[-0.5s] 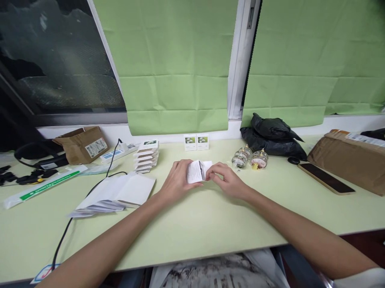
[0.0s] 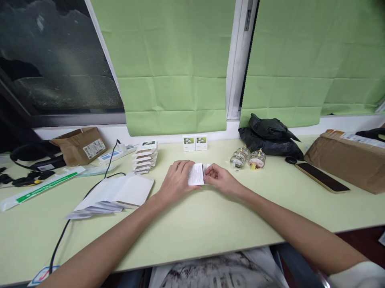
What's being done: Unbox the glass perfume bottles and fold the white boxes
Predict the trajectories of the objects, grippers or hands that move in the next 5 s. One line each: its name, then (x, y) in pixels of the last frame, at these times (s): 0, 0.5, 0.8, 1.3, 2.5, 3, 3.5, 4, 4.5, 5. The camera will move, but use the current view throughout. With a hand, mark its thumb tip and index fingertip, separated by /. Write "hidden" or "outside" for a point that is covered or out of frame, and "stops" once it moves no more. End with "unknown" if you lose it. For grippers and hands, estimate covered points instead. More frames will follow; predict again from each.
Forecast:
white perfume box with dark green flower picture: (196, 174) (192, 175) (186, 178) (176, 158) (187, 164) (185, 162) (182, 160) (182, 161) (185, 161) (193, 164)
left hand: (202, 188)/(196, 165) (199, 188)/(195, 167) (193, 190)/(190, 172) (182, 163)/(175, 153) (193, 170)/(197, 160) (187, 163)/(191, 157) (183, 159)/(187, 154) (185, 160)/(187, 154) (183, 158)/(187, 155) (188, 162)/(194, 160)
right hand: (206, 178)/(206, 176) (212, 173)/(213, 173) (217, 178)/(221, 177) (222, 172)/(224, 171) (204, 178)/(201, 175) (207, 174)/(208, 166) (202, 183)/(196, 175) (201, 184)/(195, 187) (206, 172)/(202, 169) (210, 169)/(206, 166)

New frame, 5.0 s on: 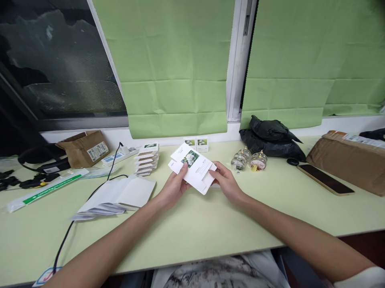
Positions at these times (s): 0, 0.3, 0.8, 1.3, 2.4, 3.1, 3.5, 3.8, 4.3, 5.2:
white perfume box with dark green flower picture: (193, 166) (196, 176) (201, 166) (201, 168) (201, 168) (145, 140) (149, 142) stops
plain white cardboard insert: (207, 179) (207, 179) (207, 179) (207, 179) (207, 179) (207, 179) (207, 179) (207, 179) (207, 179) (209, 195)
left hand: (188, 164)/(195, 162) (193, 169)/(198, 169) (194, 175)/(199, 165) (193, 172)/(197, 166) (194, 171)/(188, 161) (143, 138)/(138, 142) (145, 142)/(142, 144) (147, 144)/(142, 144) (138, 127)/(136, 130) (201, 198)/(206, 193)
right hand: (210, 171)/(207, 168) (208, 171)/(207, 173) (212, 166)/(212, 163) (212, 170)/(210, 170) (211, 166)/(211, 170) (212, 167)/(209, 166) (213, 167)/(210, 166) (213, 167)/(209, 166) (220, 164)/(217, 166) (208, 185)/(207, 169)

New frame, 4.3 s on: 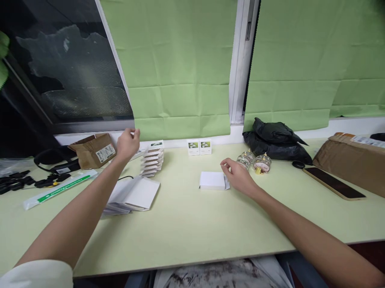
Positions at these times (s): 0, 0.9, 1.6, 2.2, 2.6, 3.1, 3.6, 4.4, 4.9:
plain white cardboard insert: (212, 180) (212, 196) (200, 184) (202, 178) (178, 188) (158, 190) (150, 184) (151, 189) (151, 189)
round glass perfume bottle: hidden (209, 179) (225, 169) (229, 180) (228, 183) (228, 184) (228, 184) (211, 187) (211, 186)
small silver bottle cap: hidden hidden hidden hidden hidden hidden hidden (212, 177) (219, 160)
left hand: (144, 129)/(142, 133) (204, 200)/(210, 194) (197, 183)/(195, 174) (197, 183)/(199, 182) (171, 182)/(173, 177) (153, 189)/(152, 183) (157, 197)/(163, 194) (219, 193)/(211, 187) (218, 192)/(210, 189)
right hand: (223, 166)/(221, 167) (211, 187)/(210, 170) (226, 179)/(221, 162) (232, 189)/(225, 173) (231, 192)/(224, 176) (232, 193)/(224, 178) (232, 194)/(224, 177) (217, 187)/(211, 175) (221, 165)/(217, 162)

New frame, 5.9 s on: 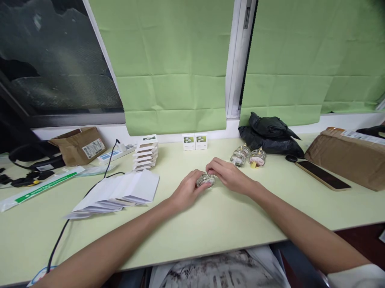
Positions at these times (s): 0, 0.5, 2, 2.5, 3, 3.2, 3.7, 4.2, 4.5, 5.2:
round glass perfume bottle: (206, 181) (204, 180) (201, 176) (207, 175) (254, 170) (255, 166) stops
tiny clear bottle stopper: (208, 170) (211, 169) (231, 178) stops
left hand: (210, 183)/(209, 179) (206, 177)/(206, 177) (203, 174)/(202, 173) (208, 177)/(208, 170) (206, 176)/(206, 168) (203, 175)/(204, 169) (204, 177)/(205, 172) stops
right hand: (213, 171)/(208, 174) (214, 172)/(208, 171) (236, 179)/(236, 181) (216, 178)/(215, 169) (254, 170)/(262, 172) (256, 166)/(262, 168) (257, 163)/(261, 162) (231, 179)/(226, 175) (251, 177)/(247, 178) (232, 179)/(221, 176)

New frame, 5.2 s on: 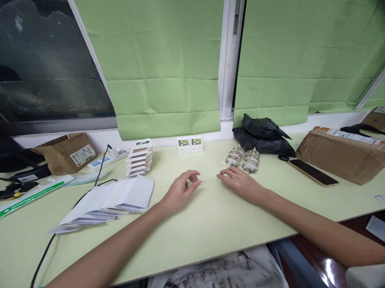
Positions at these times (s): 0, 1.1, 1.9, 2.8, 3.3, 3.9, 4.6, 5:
white perfume box with light green flower picture: (184, 146) (183, 145) (196, 164) (197, 180) (191, 176) (194, 178) stops
left hand: (198, 180)/(200, 175) (188, 149)/(177, 142) (195, 170)/(191, 169) (205, 195)/(199, 169) (201, 189)/(192, 167) stops
right hand: (228, 180)/(217, 178) (215, 183)/(210, 180) (213, 172)/(208, 163) (204, 177)/(200, 169) (208, 177)/(203, 180) (203, 176)/(204, 176) (207, 178)/(205, 179) (205, 173)/(209, 173)

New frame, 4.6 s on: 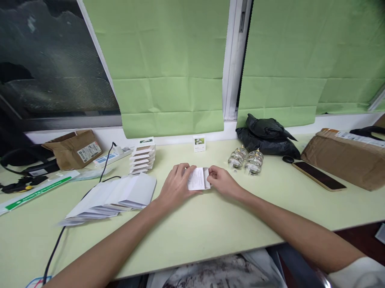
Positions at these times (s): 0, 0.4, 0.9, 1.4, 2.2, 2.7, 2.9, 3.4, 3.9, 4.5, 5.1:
white perfume box with light green flower picture: (196, 178) (198, 177) (189, 180) (178, 170) (188, 164) (191, 165) (187, 162) (185, 161) (192, 167) (195, 169) (200, 165)
plain white cardboard insert: (206, 178) (211, 174) (207, 176) (208, 175) (202, 186) (202, 186) (202, 186) (202, 186) (202, 186) (202, 186) hidden
left hand: (201, 191)/(197, 168) (200, 189)/(196, 167) (193, 190)/(190, 173) (184, 176)/(175, 165) (191, 172)/(194, 159) (191, 171)/(196, 161) (187, 164)/(191, 156) (185, 162)/(189, 156) (188, 165)/(192, 163) (192, 169)/(194, 166) (194, 174)/(198, 164)
right hand: (209, 178)/(207, 178) (208, 173)/(211, 173) (215, 171)/(217, 171) (218, 173)/(219, 174) (209, 169)/(201, 171) (211, 178)/(204, 173) (211, 176)/(207, 165) (205, 178)/(201, 181) (204, 176)/(203, 168) (207, 171)/(205, 173) (212, 167)/(209, 166)

